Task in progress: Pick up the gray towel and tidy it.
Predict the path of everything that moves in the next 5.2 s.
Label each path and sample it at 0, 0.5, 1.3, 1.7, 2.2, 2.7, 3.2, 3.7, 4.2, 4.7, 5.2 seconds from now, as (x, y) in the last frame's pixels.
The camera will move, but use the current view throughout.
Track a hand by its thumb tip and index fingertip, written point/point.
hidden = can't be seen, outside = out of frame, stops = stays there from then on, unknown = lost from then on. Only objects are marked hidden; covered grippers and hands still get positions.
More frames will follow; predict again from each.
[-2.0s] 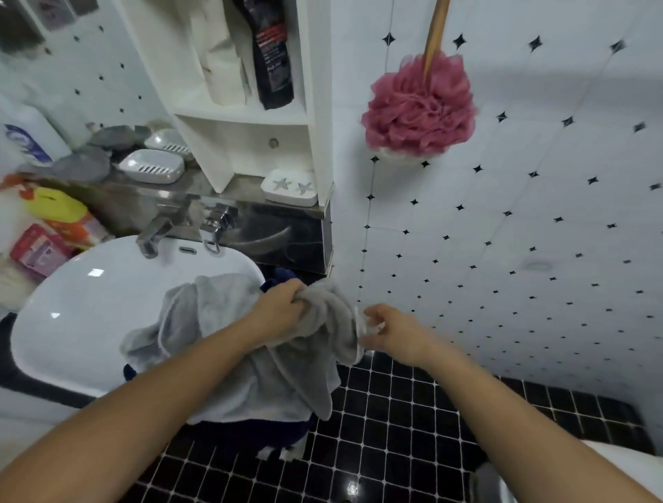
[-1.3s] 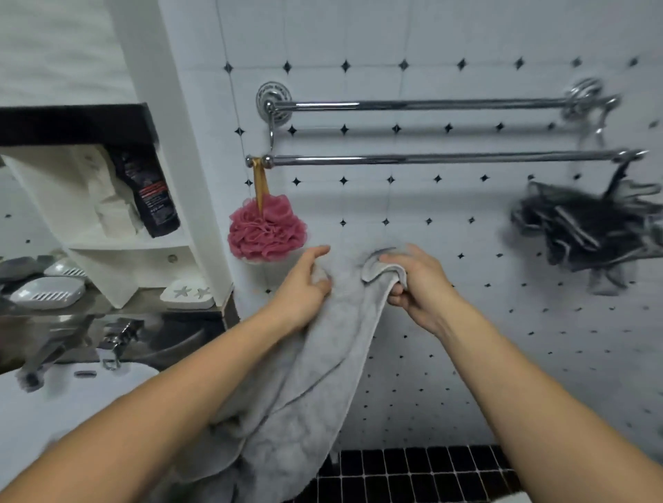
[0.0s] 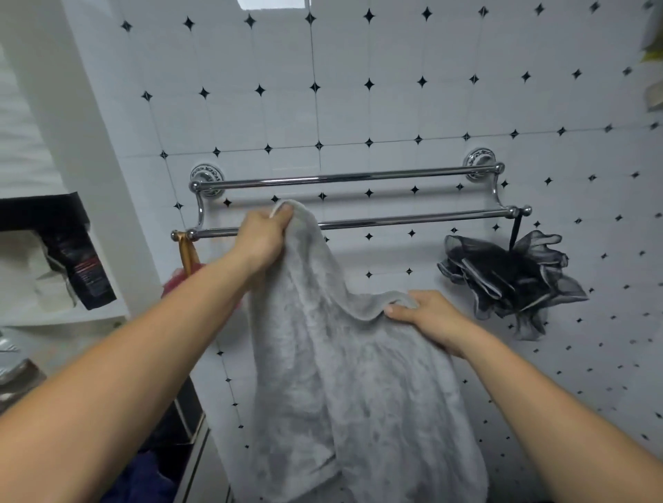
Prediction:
gray towel: (352, 399) (326, 389) (305, 414) (341, 396) (334, 426) (297, 453) (300, 462) (323, 463) (339, 460) (314, 475) (308, 472)
left hand: (290, 204)/(295, 229) (343, 268)/(326, 256) (322, 315)/(313, 297) (273, 406)/(268, 408) (306, 310)/(309, 311) (289, 302)/(298, 305) (287, 307)/(299, 314) (328, 345)/(323, 323) (314, 324)/(322, 337) (329, 332)/(330, 355) (311, 348)/(310, 330)
right hand: (383, 311)/(391, 314) (343, 229)/(346, 232) (324, 284)/(331, 284) (392, 245)/(384, 244) (347, 293)/(355, 293) (317, 328)/(316, 308) (317, 330)/(315, 318) (332, 324)/(332, 330) (345, 319)/(349, 315) (324, 308)/(328, 316) (322, 338)/(322, 333)

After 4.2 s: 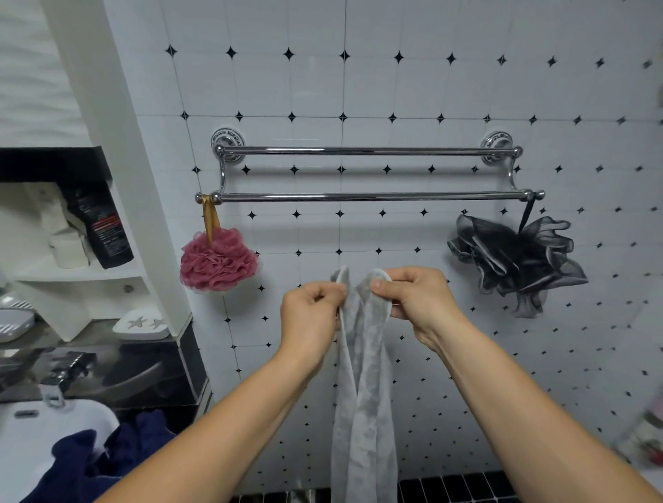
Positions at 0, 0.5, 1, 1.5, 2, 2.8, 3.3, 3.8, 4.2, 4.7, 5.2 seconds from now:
gray towel: (364, 410) (343, 421) (338, 417) (329, 404) (313, 400) (305, 389) (338, 385) (358, 401) (349, 377) (313, 391) (317, 404)
left hand: (341, 288)/(349, 300) (358, 295)/(358, 317) (338, 310)/(341, 292) (348, 285)/(335, 280) (327, 286)/(328, 280) (324, 277)/(318, 274) (295, 412)/(276, 399) (298, 477)/(259, 432) (240, 355)/(238, 353) (201, 294)/(203, 296) (198, 305)/(196, 299)
right hand: (370, 285)/(373, 282) (353, 273)/(356, 281) (351, 301)/(351, 295) (346, 308)/(358, 272) (337, 297)/(337, 280) (326, 285)/(324, 281) (385, 257)/(382, 259) (408, 258)/(408, 263) (429, 265)/(426, 267) (414, 318)/(417, 320) (421, 305)/(422, 306)

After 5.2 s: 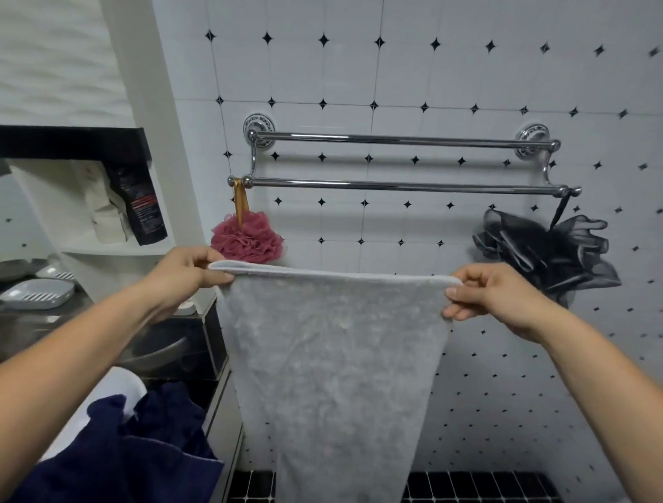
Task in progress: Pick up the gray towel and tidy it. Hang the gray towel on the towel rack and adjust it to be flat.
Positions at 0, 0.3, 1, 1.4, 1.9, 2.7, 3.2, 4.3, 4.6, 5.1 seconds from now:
gray towel: (338, 384) (343, 378) (368, 391) (353, 389) (351, 406) (348, 392) (321, 366) (350, 381) (343, 349) (376, 279)
left hand: (228, 283)/(227, 277) (249, 277)/(262, 259) (277, 335)/(275, 333) (269, 274)/(257, 269) (231, 325)/(226, 315) (221, 302)/(212, 296) (209, 246)/(193, 241) (245, 293)/(243, 282) (246, 248)/(233, 251) (298, 226)/(306, 222)
right hand: (445, 296)/(446, 297) (463, 287)/(464, 290) (473, 279)/(471, 279) (462, 280)/(462, 278) (454, 314)/(452, 312) (450, 288)/(450, 287) (432, 307)/(433, 306) (462, 266)/(462, 267) (463, 264)/(462, 265) (468, 234)/(466, 238)

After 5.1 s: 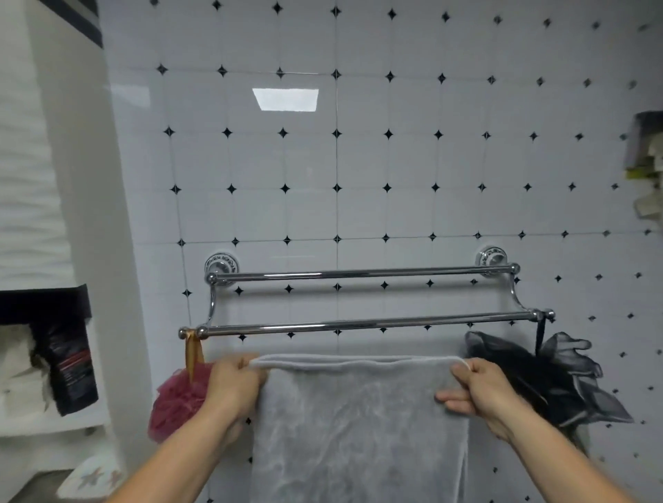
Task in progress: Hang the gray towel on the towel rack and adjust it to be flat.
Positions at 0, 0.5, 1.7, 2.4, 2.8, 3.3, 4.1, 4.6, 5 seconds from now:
gray towel: (357, 441) (374, 349) (363, 300) (364, 304) (367, 321) (365, 361) (367, 369) (373, 365) (368, 368)
left hand: (260, 378)/(270, 372) (275, 295)/(276, 293) (276, 279)/(271, 270) (282, 277)/(289, 285) (289, 336)/(293, 328) (282, 429)/(283, 440) outside (303, 373)/(282, 355) (291, 349)/(292, 354)
right hand: (453, 367)/(452, 373) (435, 284)/(440, 281) (440, 267)/(454, 267) (445, 272)/(431, 291) (436, 313)/(428, 328) (435, 399)/(429, 418) outside (444, 369)/(446, 354) (435, 340)/(438, 335)

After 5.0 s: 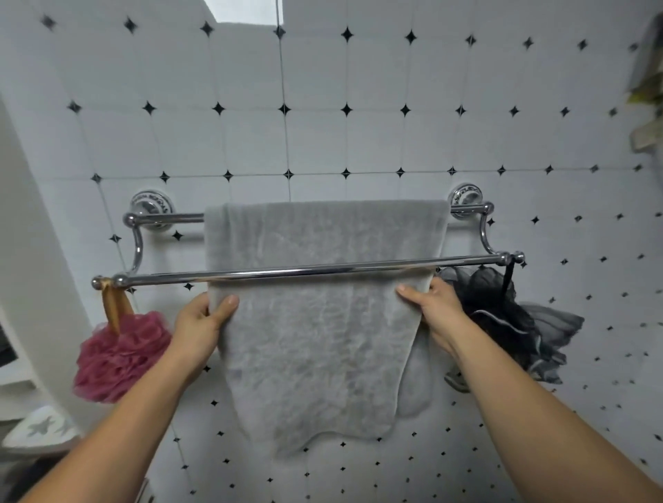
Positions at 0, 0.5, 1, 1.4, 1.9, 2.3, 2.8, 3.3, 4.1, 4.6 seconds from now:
gray towel: (321, 316) (330, 337) (329, 321) (328, 327) (324, 325) (318, 320) (319, 322) (328, 320) stops
left hand: (235, 299)/(237, 304) (237, 327)/(230, 328) (242, 228)/(214, 209) (221, 193)/(220, 194) (189, 206)/(195, 212) (224, 213)/(225, 214) (184, 236)/(194, 243) (215, 240)/(217, 230) (198, 223)/(196, 223) (220, 267)/(215, 262)
right hand: (396, 287)/(399, 282) (417, 306)/(417, 302) (449, 236)/(439, 231) (421, 230)/(421, 228) (427, 210)/(438, 209) (408, 219)/(422, 227) (429, 207)/(437, 218) (419, 209)/(424, 213) (424, 212)/(439, 208) (407, 256)/(415, 245)

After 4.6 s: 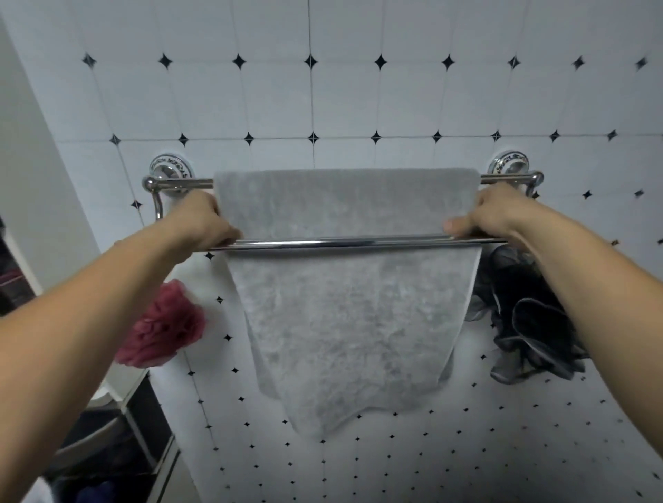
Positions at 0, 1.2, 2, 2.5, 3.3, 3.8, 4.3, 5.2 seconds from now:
gray towel: (350, 296) (336, 296) (336, 296) (313, 271) (333, 263) (330, 271) (353, 295) (364, 293)
left hand: (241, 237)/(235, 232) (197, 171)/(201, 175) (369, 297)/(371, 290) (408, 347)/(401, 342) (430, 350)/(428, 343) (446, 351)/(445, 344) (450, 195)/(454, 202) (449, 140)/(457, 140)
right hand: (440, 232)/(449, 220) (477, 201)/(469, 187) (465, 188)/(478, 179) (432, 386)/(434, 373) (436, 403)/(445, 399) (441, 411)/(446, 422) (437, 435)/(445, 440) (432, 445)/(440, 451)

